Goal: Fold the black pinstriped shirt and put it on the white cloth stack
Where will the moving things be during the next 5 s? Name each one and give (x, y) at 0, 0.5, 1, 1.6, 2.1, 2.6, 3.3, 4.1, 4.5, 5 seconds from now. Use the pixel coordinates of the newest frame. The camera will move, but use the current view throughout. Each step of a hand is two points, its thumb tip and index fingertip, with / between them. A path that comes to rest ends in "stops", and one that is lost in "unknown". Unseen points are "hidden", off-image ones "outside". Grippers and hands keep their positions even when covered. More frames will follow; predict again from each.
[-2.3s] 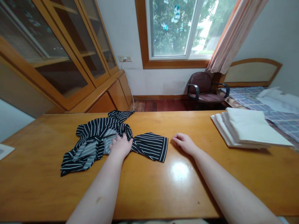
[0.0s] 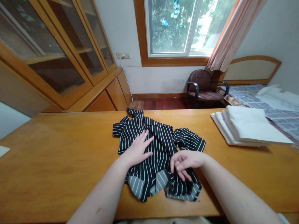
black pinstriped shirt: (156, 152) (158, 159) (158, 162) (160, 169) (159, 170) (160, 171) (159, 168) (160, 169) (160, 169) (160, 172)
left hand: (152, 153)/(154, 137) (153, 179)/(164, 162) (140, 135)/(140, 126) (146, 142)/(150, 142) (128, 136)/(131, 127) (135, 134)/(136, 136) (123, 133)/(119, 137) (137, 138)/(140, 134) (132, 139)/(137, 137) (142, 137)/(143, 128)
right hand: (176, 169)/(174, 173) (166, 159)/(159, 149) (168, 171)/(166, 172) (170, 149)/(167, 136) (169, 150)/(167, 147) (168, 149)/(167, 146) (173, 140)/(177, 136) (179, 139)/(177, 137) (183, 139)/(179, 137) (174, 140)/(174, 134)

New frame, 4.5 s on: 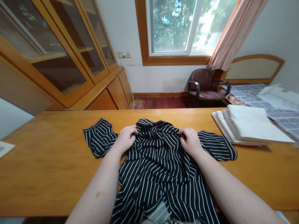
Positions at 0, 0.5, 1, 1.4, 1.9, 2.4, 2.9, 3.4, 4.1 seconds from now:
left hand: (132, 137)/(138, 135) (142, 135)/(143, 127) (147, 138)/(148, 137) (145, 140)/(147, 128) (153, 140)/(155, 137) (151, 136)/(152, 131) (152, 140)/(153, 131) (146, 133)/(146, 128) (143, 137)/(138, 126)
right hand: (182, 137)/(179, 135) (174, 138)/(174, 132) (170, 143)/(169, 138) (170, 142)/(168, 135) (167, 146)/(167, 141) (168, 143)/(166, 134) (169, 140)/(170, 130) (167, 146)/(166, 136) (171, 145)/(176, 132)

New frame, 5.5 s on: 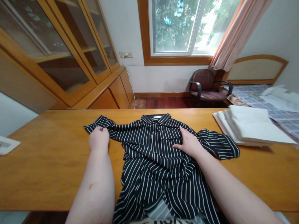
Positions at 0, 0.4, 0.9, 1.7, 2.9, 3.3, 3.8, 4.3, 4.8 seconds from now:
black pinstriped shirt: (160, 162) (160, 162) (160, 161) (159, 161) hidden (158, 160) (160, 158) (158, 149) (158, 150)
left hand: (105, 129)/(104, 129) (106, 128)/(102, 123) (117, 139)/(110, 144) unknown

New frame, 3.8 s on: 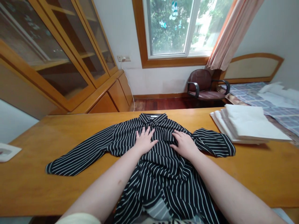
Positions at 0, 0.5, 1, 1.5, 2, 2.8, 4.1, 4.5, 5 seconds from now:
black pinstriped shirt: (159, 159) (156, 151) (157, 151) (158, 151) (157, 151) (157, 151) (158, 149) stops
left hand: (158, 141)/(154, 130) (148, 130)/(146, 121) unknown
right hand: (171, 145)/(172, 134) (174, 141)/(175, 135) (178, 136)/(176, 129) (179, 131)/(186, 130) (184, 129)/(188, 123) (178, 134)/(179, 132) (177, 136)/(181, 127) (179, 133)/(179, 131) (177, 136)/(182, 127)

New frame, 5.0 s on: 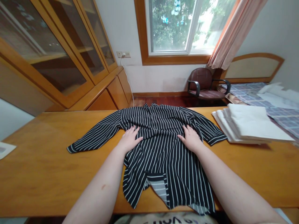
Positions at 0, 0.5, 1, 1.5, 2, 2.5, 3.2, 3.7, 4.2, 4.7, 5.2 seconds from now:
left hand: (142, 137)/(138, 128) (137, 135)/(133, 135) (145, 137)/(142, 126) (137, 137)/(131, 132) (140, 140)/(135, 129) (123, 137)/(118, 134) (124, 148)/(124, 141) (114, 161)/(112, 148) (111, 164)/(110, 153) unknown
right hand: (178, 135)/(184, 126) (179, 134)/(181, 127) (180, 134)/(189, 126) (180, 134)/(182, 126) (179, 136)/(183, 127) (183, 131)/(184, 127) (196, 156)/(200, 159) (204, 152)/(204, 152) (203, 153)/(204, 147) (179, 142)/(181, 131) (180, 137)/(181, 127)

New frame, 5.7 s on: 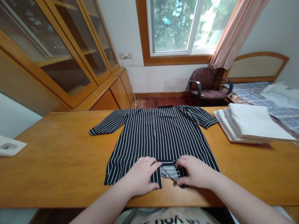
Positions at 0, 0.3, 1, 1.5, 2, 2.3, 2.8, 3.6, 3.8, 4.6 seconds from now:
black pinstriped shirt: (161, 139) (162, 140) (162, 142) (162, 142) (162, 143) (161, 146) (159, 150) (161, 151) (160, 153) (159, 157)
left hand: (159, 184)/(162, 165) (149, 171)/(152, 170) (161, 187)/(166, 186) (160, 186)/(164, 160) (158, 184)/(164, 185) (159, 192)/(164, 197) (161, 211)/(166, 217) (152, 132)/(148, 124) unknown
right hand: (179, 180)/(177, 169) (186, 167)/(184, 170) (178, 172)/(175, 158) (178, 171)/(173, 160) (175, 179)/(171, 173) (179, 157)/(176, 145) (169, 134)/(172, 124) (172, 136)/(178, 125) (173, 138)/(178, 127) (176, 155)/(183, 140)

